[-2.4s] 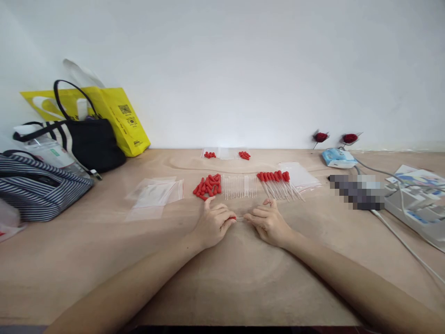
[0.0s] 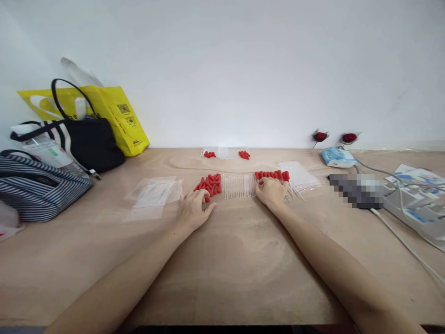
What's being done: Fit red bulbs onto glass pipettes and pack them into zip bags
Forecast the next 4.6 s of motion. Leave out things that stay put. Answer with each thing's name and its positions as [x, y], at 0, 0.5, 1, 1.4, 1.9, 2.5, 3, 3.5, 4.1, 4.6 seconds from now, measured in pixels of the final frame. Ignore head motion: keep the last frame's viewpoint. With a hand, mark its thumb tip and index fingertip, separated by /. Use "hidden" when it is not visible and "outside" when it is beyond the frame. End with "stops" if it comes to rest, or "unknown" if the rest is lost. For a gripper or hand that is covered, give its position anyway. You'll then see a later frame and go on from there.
red rubber bulb: [207, 199] [205, 198] [220, 212] [224, 214] [229, 215] [234, 214] [232, 212] [233, 217] [234, 222] [230, 216]
glass pipette: hidden hidden [253, 186] [253, 203] [251, 215] [250, 213] [246, 214] [245, 219] [245, 223] [245, 216]
left hand: [213, 203]/[209, 199] [211, 200]/[207, 199] [225, 216]/[222, 213] [225, 217]/[226, 212] [229, 219]/[234, 213] [233, 216]/[238, 214] [233, 214]/[237, 212] [234, 218]/[236, 219] [237, 224]/[239, 225] [234, 219]/[235, 219]
right hand: [260, 183]/[259, 186] [259, 186]/[261, 189] [261, 186]/[263, 190] [262, 204]/[263, 207] [254, 218]/[250, 212] [254, 213]/[251, 216] [248, 219]/[242, 215] [249, 223]/[240, 220] [247, 227]/[239, 226] [248, 221]/[245, 216]

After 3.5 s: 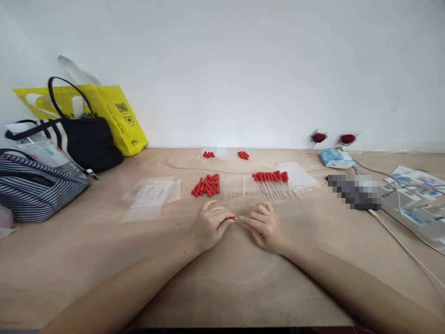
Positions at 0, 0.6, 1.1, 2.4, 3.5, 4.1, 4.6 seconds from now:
red rubber bulb: [231, 218] [233, 223] [227, 217] [256, 174] stops
glass pipette: [243, 220] [243, 224] [243, 217] [264, 187] hidden [262, 188] [262, 188]
red rubber bulb: hidden hidden hidden hidden [203, 193] [201, 195] [222, 216]
glass pipette: hidden hidden hidden hidden hidden [249, 201] [251, 216]
left hand: [233, 219]/[235, 220] [235, 225]/[237, 226] [232, 219]/[233, 220] [218, 206]/[218, 193] [209, 197]/[206, 192] [205, 197]/[203, 197] [219, 220]/[226, 212]
right hand: [248, 224]/[238, 221] [245, 228]/[237, 227] [246, 222]/[243, 217] [266, 187]/[264, 186] [256, 185]/[259, 190] [253, 204]/[256, 204] [256, 220]/[253, 212]

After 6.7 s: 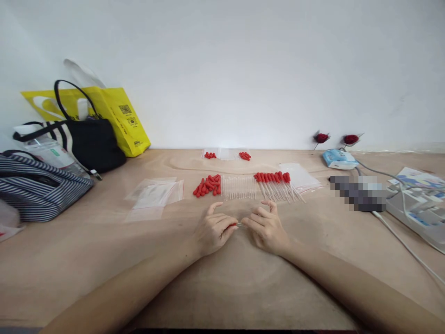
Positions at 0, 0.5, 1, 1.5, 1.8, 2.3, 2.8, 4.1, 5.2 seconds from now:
red rubber bulb: [233, 225] [230, 220] [231, 215] [256, 177] stops
glass pipette: [244, 223] [244, 220] [247, 216] [262, 187] [262, 188] stops
glass pipette: hidden hidden hidden hidden hidden hidden [262, 204] [248, 214] [242, 216]
left hand: [235, 226]/[237, 228] [232, 221]/[233, 222] [232, 220]/[233, 207] [216, 204]/[217, 197] [214, 203]/[214, 197] [212, 201]/[212, 197] [206, 187]/[211, 181] [226, 221]/[229, 219] [230, 213]/[232, 213]
right hand: [252, 224]/[242, 224] [246, 220]/[241, 219] [248, 216]/[246, 217] [260, 185]/[260, 185] [259, 185]/[258, 187] [260, 191]/[260, 193] [268, 208]/[272, 214] [253, 216]/[249, 217] [246, 220]/[243, 221]

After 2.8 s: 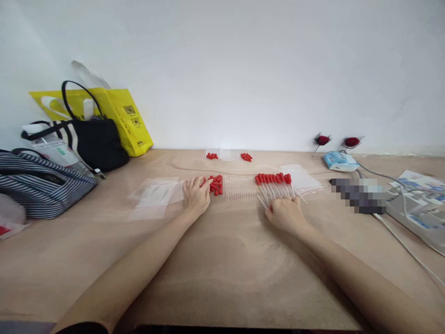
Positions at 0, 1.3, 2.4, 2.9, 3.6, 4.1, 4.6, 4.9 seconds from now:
red rubber bulb: hidden [228, 218] [232, 211] [235, 220] [233, 221] [238, 205] [254, 177] [252, 176]
glass pipette: [264, 204] [251, 214] [245, 216] [247, 222] [248, 221] [252, 212] [259, 188] hidden
left hand: [208, 187]/[213, 181] [228, 220]/[231, 218] [232, 213]/[234, 213] [236, 222]/[238, 223] [237, 224]/[236, 224] [234, 219]/[231, 200] [222, 206]/[221, 199] [222, 203]/[218, 200]
right hand: [270, 208]/[273, 215] [255, 216]/[250, 217] [248, 220]/[245, 221] [251, 222]/[245, 224] [248, 221]/[245, 223] [252, 211]/[250, 212] [258, 185]/[258, 185] [258, 186]/[259, 188]

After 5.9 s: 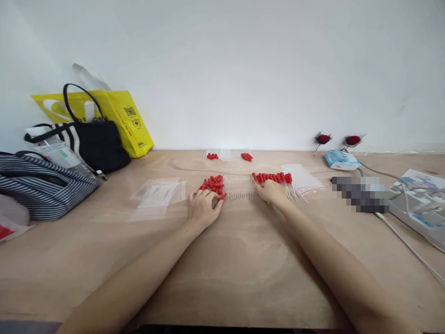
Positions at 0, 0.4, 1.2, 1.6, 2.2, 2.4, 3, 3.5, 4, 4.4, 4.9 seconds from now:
red rubber bulb: [222, 197] [226, 207] [232, 210] [234, 209] [234, 216] [234, 218] [234, 218] [239, 195] [256, 178] [255, 177] hidden
glass pipette: hidden [250, 207] [250, 211] [248, 211] [246, 218] [247, 218] [248, 219] [254, 204] [263, 188] hidden hidden
left hand: [221, 201]/[218, 201] [223, 210]/[222, 209] [232, 210]/[235, 210] [233, 211]/[238, 208] [236, 216]/[236, 218] [237, 219]/[238, 220] [239, 221]/[238, 221] [230, 211]/[229, 193] [221, 204]/[220, 194] [221, 204]/[220, 197] [217, 200]/[216, 193]
right hand: [259, 185]/[262, 194] [259, 207]/[262, 210] [252, 211]/[250, 212] [251, 212]/[250, 214] [249, 221]/[246, 221] [251, 220]/[245, 221] [248, 218]/[245, 219] [258, 207]/[257, 208] [262, 187]/[262, 189] [258, 185]/[257, 187] [257, 187]/[259, 191]

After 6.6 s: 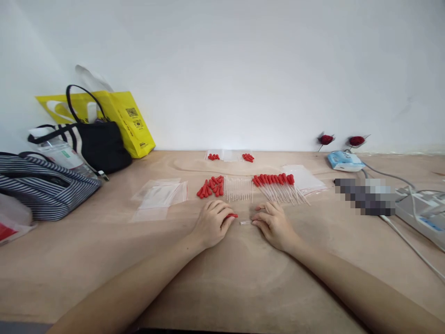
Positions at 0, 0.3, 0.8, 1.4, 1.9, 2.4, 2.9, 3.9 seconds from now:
red rubber bulb: [232, 215] [232, 213] [233, 214] [231, 217] [234, 222] [234, 218] [258, 177] [257, 179]
glass pipette: [250, 223] [250, 215] [247, 215] [246, 220] [247, 223] [247, 220] [268, 189] hidden
left hand: [233, 217]/[236, 217] [231, 215]/[234, 212] [232, 216]/[236, 215] [234, 218]/[236, 220] [237, 224]/[238, 225] [235, 220]/[238, 220] [227, 211]/[228, 200] [213, 197]/[211, 191]
right hand: [255, 220]/[253, 222] [256, 216]/[254, 217] [252, 218]/[247, 216] [250, 224]/[243, 223] [249, 223]/[245, 224] [248, 221]/[244, 219] [268, 187]/[267, 186] [255, 193]/[260, 197]

